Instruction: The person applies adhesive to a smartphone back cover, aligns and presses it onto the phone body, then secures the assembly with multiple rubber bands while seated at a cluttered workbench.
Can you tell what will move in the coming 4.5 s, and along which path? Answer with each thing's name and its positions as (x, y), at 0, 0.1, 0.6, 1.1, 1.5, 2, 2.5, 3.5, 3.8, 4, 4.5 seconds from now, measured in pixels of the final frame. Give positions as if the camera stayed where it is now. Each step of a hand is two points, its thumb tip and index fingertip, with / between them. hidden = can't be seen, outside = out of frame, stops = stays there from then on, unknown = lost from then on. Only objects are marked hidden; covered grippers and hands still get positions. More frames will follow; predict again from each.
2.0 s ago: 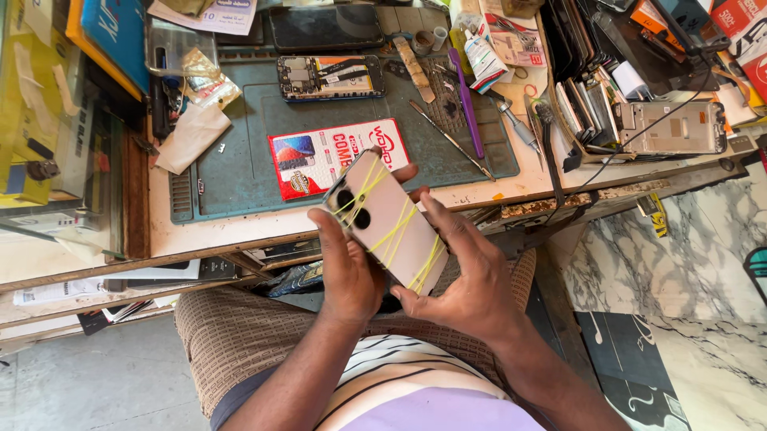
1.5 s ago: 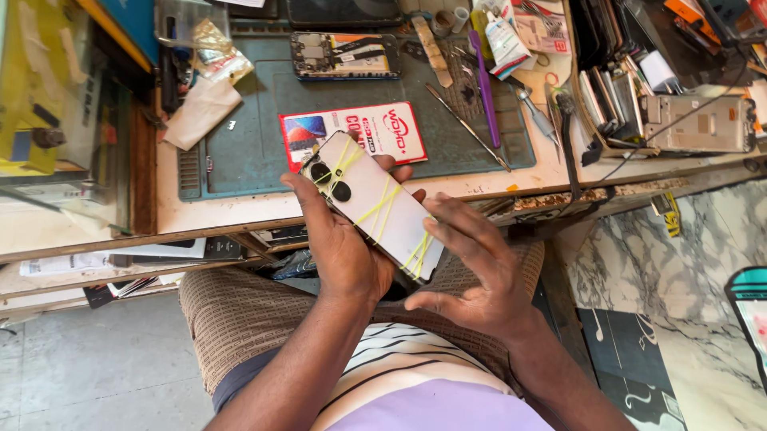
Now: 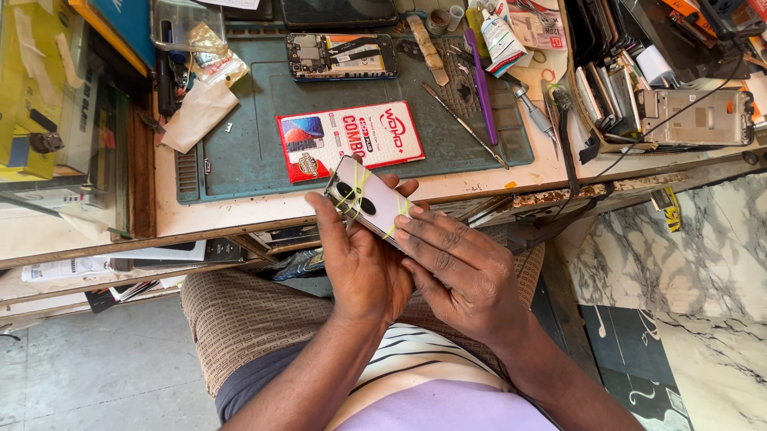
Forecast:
white smartphone wrapped in yellow rubber bands: (383, 212) (382, 212) (376, 219) (377, 219) (369, 227) (378, 232) (380, 237) (411, 243) (418, 243) (417, 244) (433, 238)
left hand: (307, 206)/(387, 181) (304, 209)/(387, 181) (335, 185)/(371, 144) (326, 185)/(372, 136) (323, 204)/(366, 155) (358, 218)/(383, 197) (367, 224)/(388, 199) (376, 232)/(374, 164) (397, 224)/(398, 196) (395, 225)/(398, 205) (408, 211)/(402, 168)
right hand: (404, 261)/(397, 233) (406, 260)/(398, 235) (439, 258)/(443, 204) (467, 257)/(442, 232) (447, 276)/(432, 242) (426, 273)/(426, 234) (421, 266)/(418, 235) (439, 267)/(445, 244) (444, 263)/(449, 238) (443, 264)/(447, 238) (464, 252)/(455, 248)

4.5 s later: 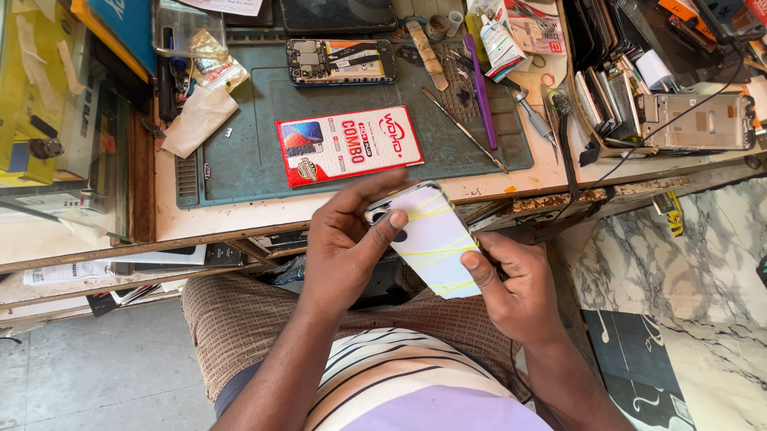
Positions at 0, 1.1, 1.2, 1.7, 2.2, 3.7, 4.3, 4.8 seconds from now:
white smartphone wrapped in yellow rubber bands: (433, 241) (440, 238) (446, 235) (444, 237) (443, 243) (374, 219) (383, 221) (396, 230)
left hand: (407, 214)/(402, 172) (358, 194)/(396, 187) (360, 193)/(401, 192) (376, 198)/(402, 207) (376, 220)/(407, 222) (295, 200)/(373, 175) (326, 209)/(377, 183) (346, 212)/(388, 185)
right hand: (464, 255)/(455, 250) (476, 245)/(458, 235) (479, 240)/(460, 232) (479, 243)/(460, 234) (484, 244)/(459, 234) (415, 285)/(433, 263) (424, 272)/(428, 251) (412, 291)/(421, 235)

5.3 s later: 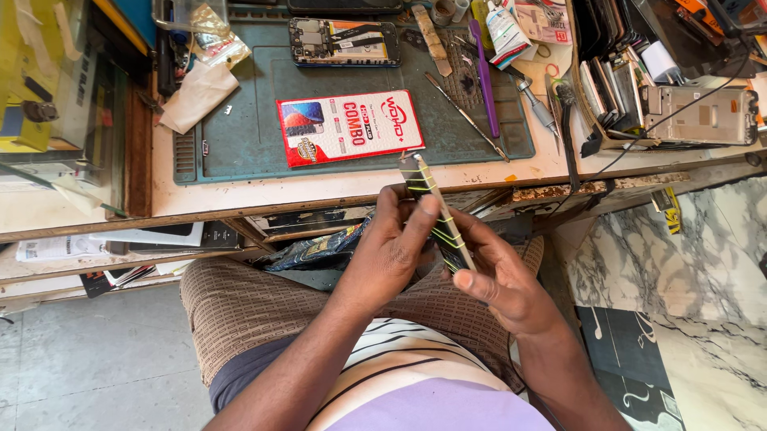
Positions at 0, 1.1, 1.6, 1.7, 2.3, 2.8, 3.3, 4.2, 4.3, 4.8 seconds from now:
white smartphone wrapped in yellow rubber bands: (437, 215) (454, 228) (464, 228) (465, 228) (467, 226) (464, 221) (359, 119) (333, 101) (328, 104) (339, 102)
left hand: (427, 203)/(424, 198) (478, 226)/(426, 193) (482, 243)/(427, 183) (483, 248)/(429, 182) (480, 249)/(427, 182) (471, 250)/(423, 182) (379, 264)/(366, 221) (281, 158)/(273, 138) (273, 140)/(259, 112) (293, 140)/(270, 104)
right hand: (461, 281)/(442, 212) (497, 240)/(461, 223) (507, 241)/(472, 228) (507, 239)/(472, 226) (508, 238)/(471, 221) (509, 225)/(464, 212) (377, 174)/(354, 91) (346, 143)/(334, 81) (347, 144)/(335, 84) (354, 145)/(347, 89)

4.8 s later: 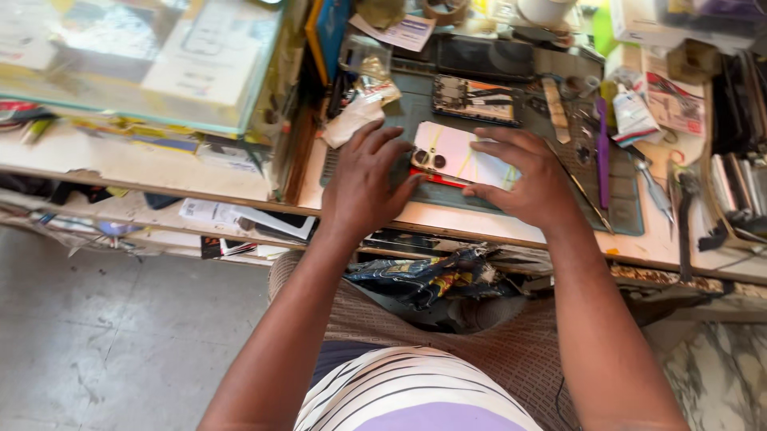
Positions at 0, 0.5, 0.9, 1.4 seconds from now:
left hand: (416, 180)/(407, 147) (401, 160)/(399, 148) (364, 138)/(370, 134) (357, 135)/(359, 121)
right hand: (468, 195)/(475, 147) (473, 191)/(472, 173) (467, 203)/(470, 198) (464, 201)/(470, 198)

